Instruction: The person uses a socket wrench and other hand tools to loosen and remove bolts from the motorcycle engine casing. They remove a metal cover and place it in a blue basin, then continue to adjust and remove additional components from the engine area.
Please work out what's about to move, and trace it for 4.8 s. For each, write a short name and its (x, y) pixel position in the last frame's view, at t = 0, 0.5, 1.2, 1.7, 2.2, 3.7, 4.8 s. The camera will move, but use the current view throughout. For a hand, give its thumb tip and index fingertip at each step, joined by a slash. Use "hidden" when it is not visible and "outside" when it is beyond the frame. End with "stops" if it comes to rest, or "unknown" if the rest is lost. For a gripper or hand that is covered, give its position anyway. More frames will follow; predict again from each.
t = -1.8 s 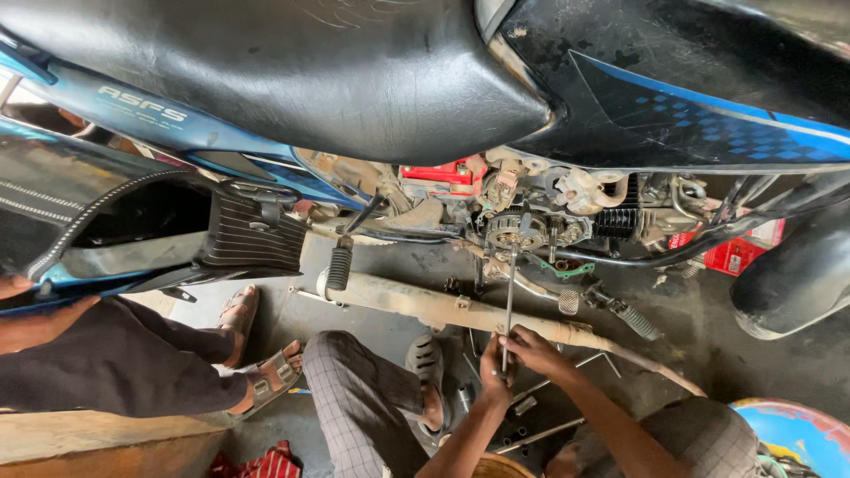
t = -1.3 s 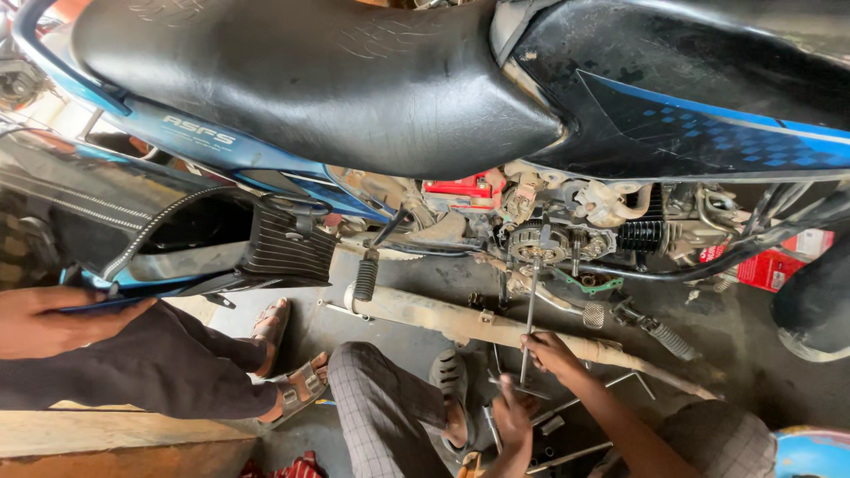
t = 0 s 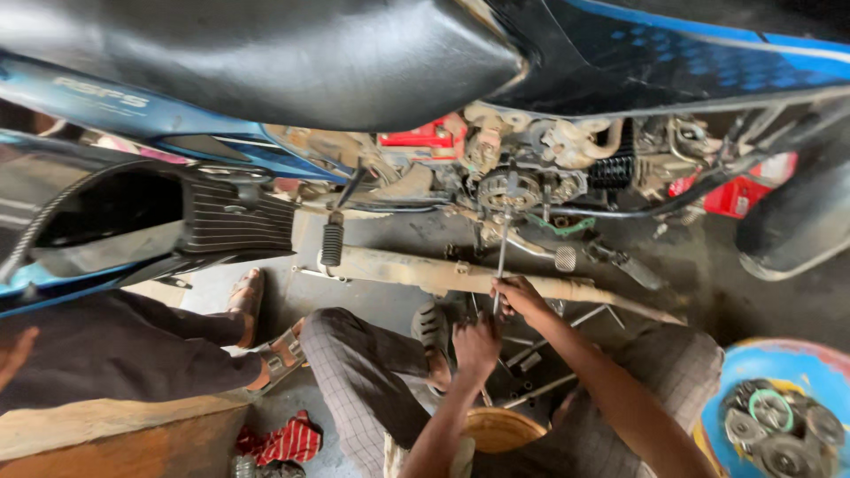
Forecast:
long T-handle socket wrench: (498, 276) (513, 274) stops
left hand: (502, 314)/(487, 314) (506, 286)/(526, 303) (527, 278)/(526, 276) (520, 269)/(524, 279) (518, 270)/(520, 274) (507, 289)/(509, 279) (501, 326)/(527, 331)
right hand: (490, 278)/(490, 294) (510, 291)/(507, 305) (505, 305)/(506, 323) (494, 322)/(502, 322) (493, 327)/(506, 328) (503, 312)/(508, 322) (496, 303)/(504, 316)

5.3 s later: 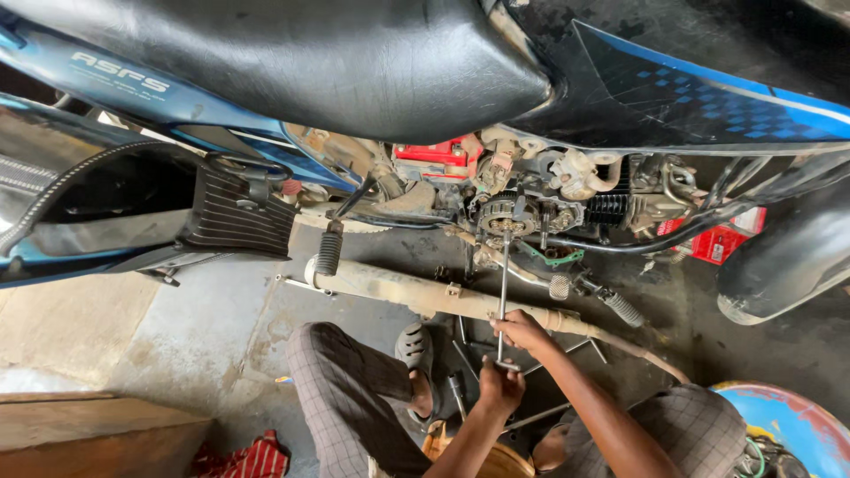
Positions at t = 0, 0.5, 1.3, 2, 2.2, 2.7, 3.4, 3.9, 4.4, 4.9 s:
left hand: (490, 349)/(514, 356) (486, 356)/(513, 366) (499, 361)/(499, 362) (499, 352)/(513, 354) (497, 356)/(503, 363) (509, 369)/(487, 357) (501, 364)/(517, 382) (495, 372)/(503, 384) (502, 369)/(511, 374) (496, 367)/(514, 377)

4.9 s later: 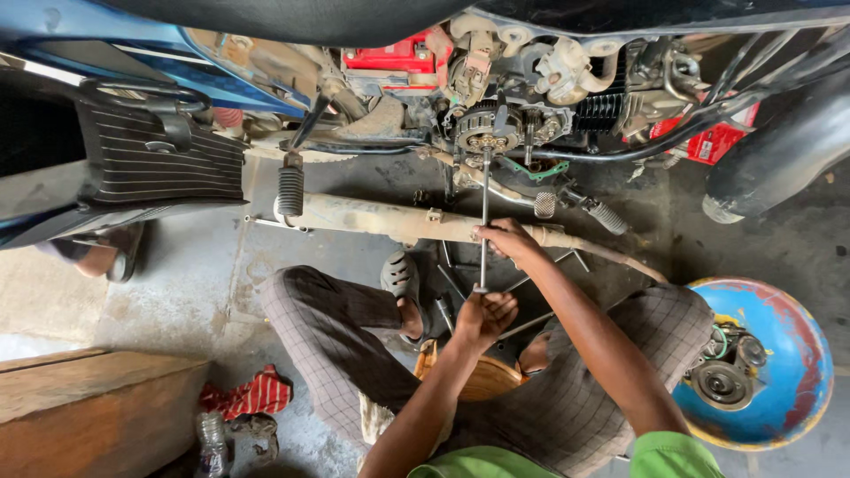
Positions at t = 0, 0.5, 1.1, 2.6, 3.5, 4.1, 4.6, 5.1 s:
left hand: (480, 287)/(498, 295) (408, 254)/(414, 252) (494, 193)/(490, 195) (496, 210)/(498, 204) (487, 280)/(501, 286) (469, 269)/(491, 278) (471, 282)/(509, 291) (487, 285)/(503, 292)
right hand: (471, 229)/(477, 241) (473, 239)/(471, 238) (468, 237)/(465, 228) (496, 245)/(492, 252) (482, 240)/(479, 248) (479, 239)/(479, 247) (481, 238)/(481, 242) (479, 238)/(478, 240)

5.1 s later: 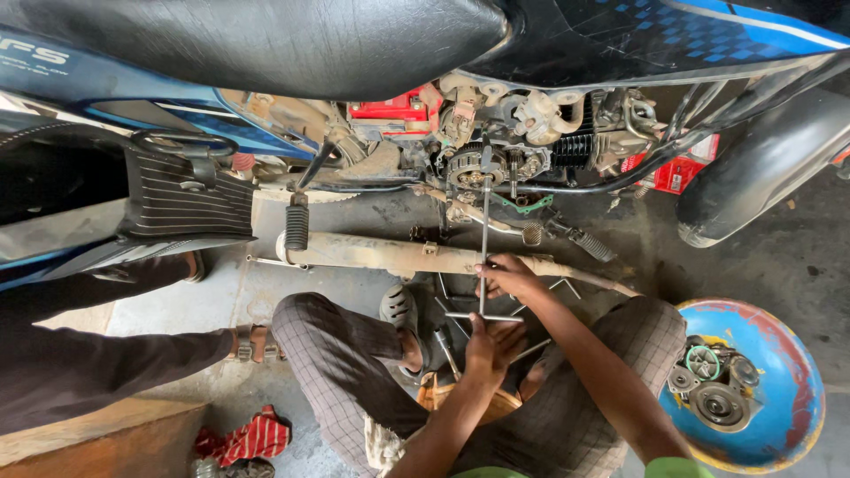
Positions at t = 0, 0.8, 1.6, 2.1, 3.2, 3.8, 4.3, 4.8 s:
long T-handle socket wrench: (485, 254) (479, 260) (461, 249) stops
left hand: (486, 313)/(501, 319) (471, 342)/(481, 349) (469, 320)/(464, 312) (458, 310)/(473, 326) (455, 316)/(471, 328) (463, 312)/(479, 323) (398, 316)/(405, 299) (474, 223)/(467, 224)
right hand: (476, 268)/(476, 271) (474, 280)/(471, 279) (457, 264)/(456, 267) (455, 264)/(456, 264) (456, 261)/(455, 260) (458, 267)/(449, 265) (453, 264)/(453, 267) (447, 262)/(449, 262)

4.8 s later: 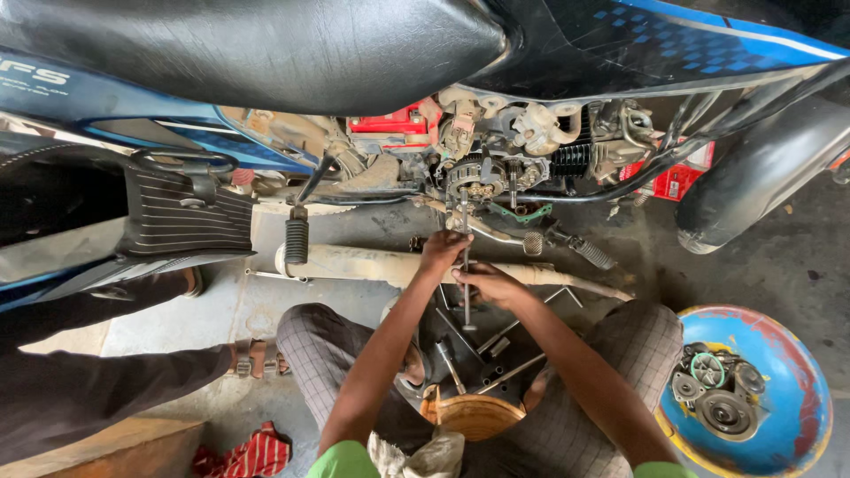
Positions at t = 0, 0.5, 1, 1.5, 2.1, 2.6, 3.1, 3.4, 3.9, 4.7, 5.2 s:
long T-handle socket wrench: (466, 264) (471, 267) (484, 266) (483, 263) (480, 265) (476, 265) (488, 274) (494, 262) (490, 258) stops
left hand: (477, 234)/(469, 236) (479, 227)/(478, 237) (490, 229)/(491, 237) (452, 292)/(454, 278) (496, 345)/(509, 368) (467, 254)/(464, 257) (502, 252)/(507, 262) (508, 235)/(508, 243) (501, 232)/(510, 236) (490, 332)/(472, 319) (482, 342)/(479, 347)
right hand: (451, 274)/(452, 274) (458, 284)/(455, 289) (479, 293)/(467, 293) (475, 292)/(473, 290) (478, 288)/(466, 288) (470, 291)/(462, 291) (483, 306)/(476, 310) (494, 291)/(477, 289) (491, 298)/(475, 300) (473, 295)/(478, 303) (474, 291)/(481, 304)

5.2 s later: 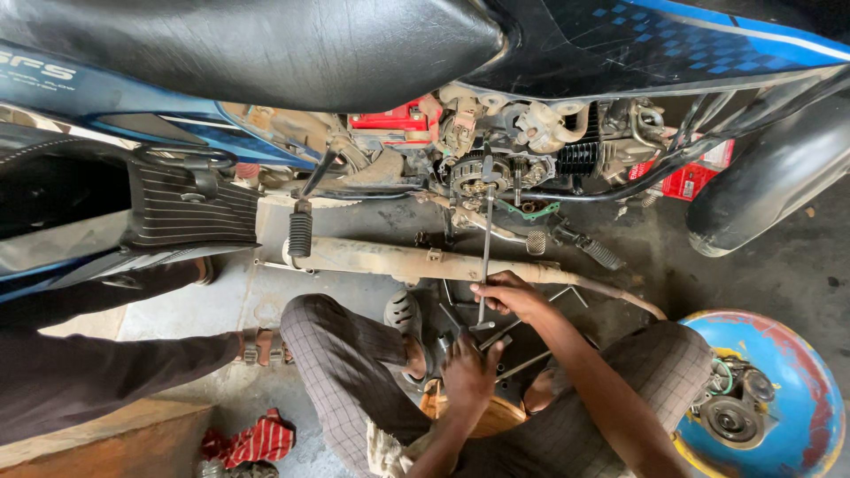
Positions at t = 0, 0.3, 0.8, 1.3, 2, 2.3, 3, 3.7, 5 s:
long T-handle socket wrench: (486, 256) (484, 255) (486, 257) (488, 260) (488, 262) (491, 259) (484, 248) (486, 248) (464, 258)
left hand: (479, 341)/(478, 345) (468, 316)/(487, 331) (481, 324)/(492, 338) (480, 337)/(494, 356) (466, 208)/(472, 213) (472, 183)/(480, 188) (472, 166)/(488, 177) (458, 159)/(485, 179) (463, 176)/(479, 193)
right hand: (474, 289)/(481, 302) (474, 284)/(478, 298) (475, 280)/(478, 292) (480, 276)/(483, 292) (469, 281)/(468, 287) (484, 281)/(481, 277) (484, 268)/(472, 268) (482, 267)/(475, 270) (464, 281)/(449, 274)

